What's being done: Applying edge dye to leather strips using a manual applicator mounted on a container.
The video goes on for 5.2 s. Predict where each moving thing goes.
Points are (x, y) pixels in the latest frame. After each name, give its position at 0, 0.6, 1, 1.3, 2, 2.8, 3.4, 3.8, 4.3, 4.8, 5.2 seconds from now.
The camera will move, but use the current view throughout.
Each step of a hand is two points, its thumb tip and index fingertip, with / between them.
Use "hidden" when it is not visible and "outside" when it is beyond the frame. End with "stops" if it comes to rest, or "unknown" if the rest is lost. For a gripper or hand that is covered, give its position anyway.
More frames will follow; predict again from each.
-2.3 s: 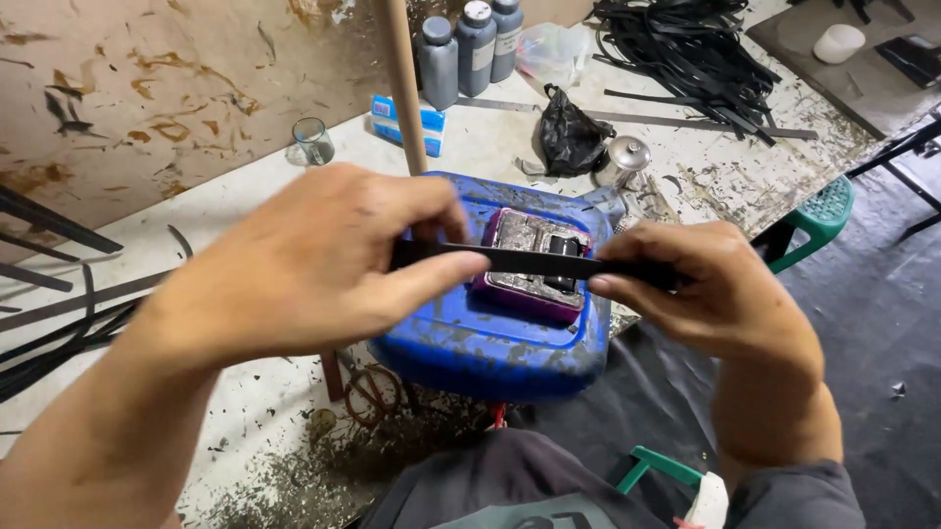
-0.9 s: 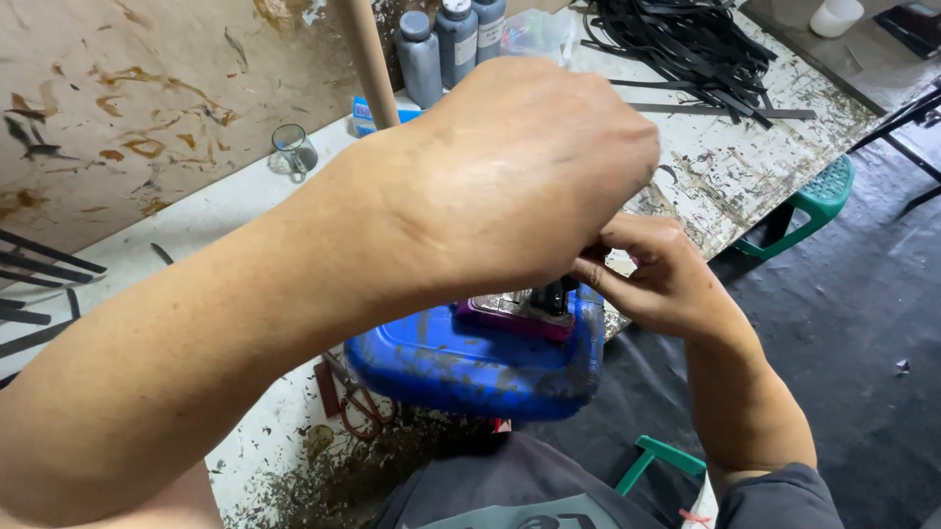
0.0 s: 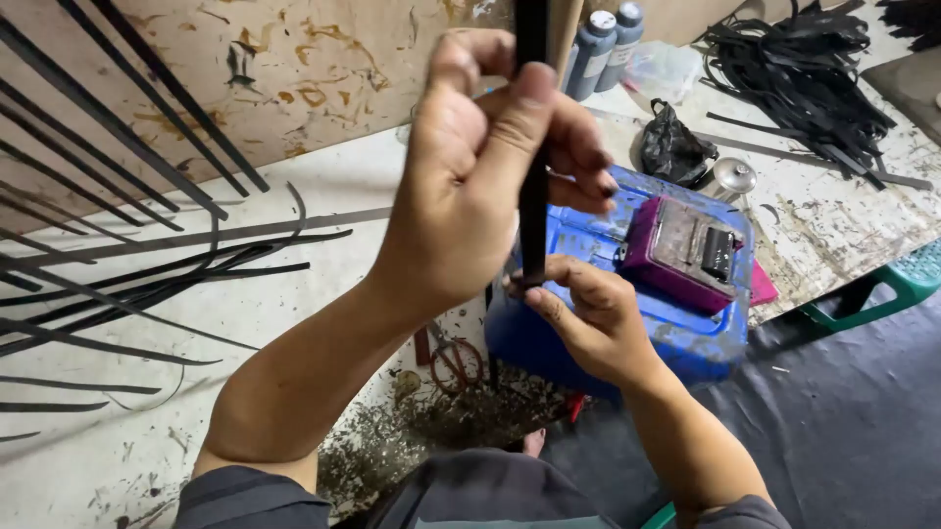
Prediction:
long black leather strip: (532, 176) (424, 263) (495, 313) (520, 336) (569, 349) (589, 355) (615, 314) (667, 302) (721, 223) (623, 98) (675, 116)
left hand: (538, 87)/(529, 85) (394, 273)/(398, 290) (468, 314)/(477, 300) (501, 341)/(511, 322) (550, 341)/(557, 331) (570, 350)/(566, 341) (591, 308)/(586, 292) (665, 303)/(639, 287) (703, 212)/(680, 205) (757, 170)/(752, 192) (813, 209)/(817, 232)
right hand: (531, 296)/(529, 285) (500, 322)/(504, 324) (517, 343)/(532, 326) (545, 354)/(557, 336) (588, 364)/(591, 349) (600, 376)/(599, 356) (653, 351)/(654, 329) (680, 322)/(683, 306) (749, 253)/(753, 247) (738, 233)/(735, 230) (729, 254)/(753, 267)

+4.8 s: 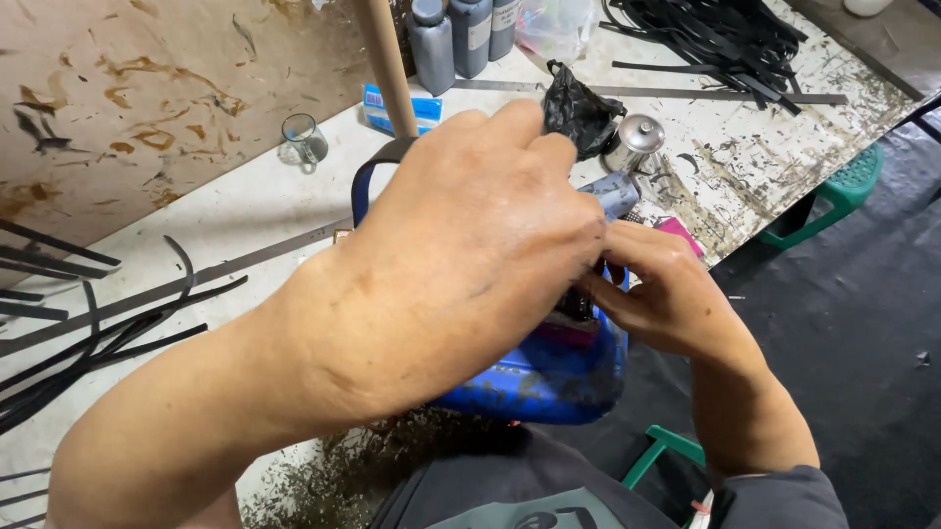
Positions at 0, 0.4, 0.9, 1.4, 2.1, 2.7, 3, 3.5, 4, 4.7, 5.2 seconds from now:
long black leather strip: (388, 153) (480, 145) (485, 156) (467, 169) (534, 256) (495, 256) (499, 259) (513, 265) (509, 253) (502, 258) (387, 234)
left hand: (543, 233)/(539, 264) (622, 263)/(628, 294) (622, 269)/(635, 293) (610, 263)/(602, 291) (500, 256)/(483, 250) (458, 253)/(465, 246) (466, 259)/(470, 253) (493, 265)/(491, 264) (493, 253)/(491, 246) (487, 255)/(479, 252) (516, 269)/(504, 262)
right hand: (578, 270)/(573, 269) (592, 276)/(617, 289) (593, 273)/(616, 286) (602, 279)/(625, 291) (569, 270)/(570, 263) (560, 269)/(566, 263) (571, 274)/(576, 270) (595, 283)/(599, 278) (588, 272)/(589, 267) (554, 264)/(556, 261) (585, 278)/(589, 272)

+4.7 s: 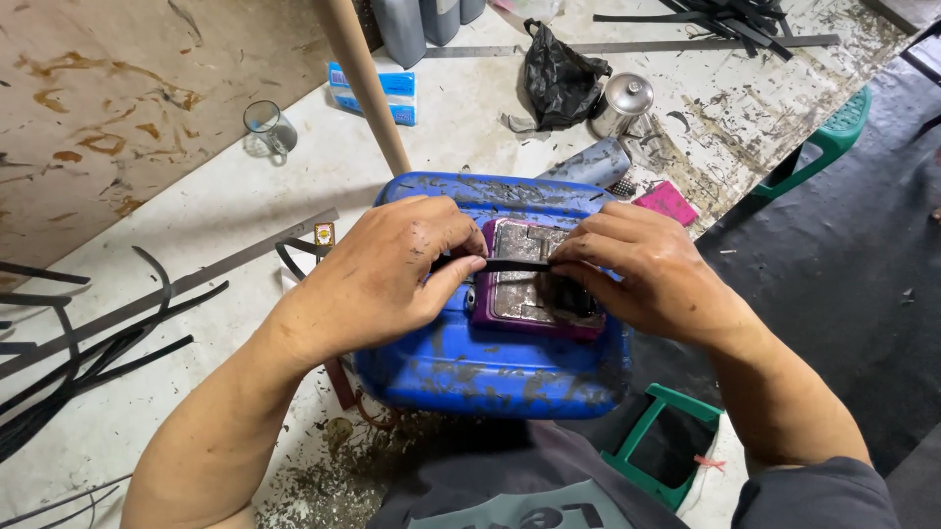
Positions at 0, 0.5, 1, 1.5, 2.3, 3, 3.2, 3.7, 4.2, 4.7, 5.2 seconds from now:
long black leather strip: (500, 264) (371, 247) (395, 249) (404, 253) (406, 259) (399, 262) (400, 264) (399, 259) (407, 257) stops
left hand: (483, 265)/(474, 260) (515, 272)/(501, 267) (542, 281)/(525, 271) (560, 281)/(545, 271) (557, 275)/(553, 275) (549, 279)/(544, 281) (549, 273)/(549, 281) (562, 269)/(565, 272) stops
right hand: (556, 266)/(558, 262) (590, 276)/(594, 269) (615, 286)/(617, 280) (600, 285)/(599, 280) (598, 286)/(594, 280) (605, 287)/(609, 282) (592, 284)/(598, 283) (587, 284)/(589, 280) (603, 281)/(604, 278) stops

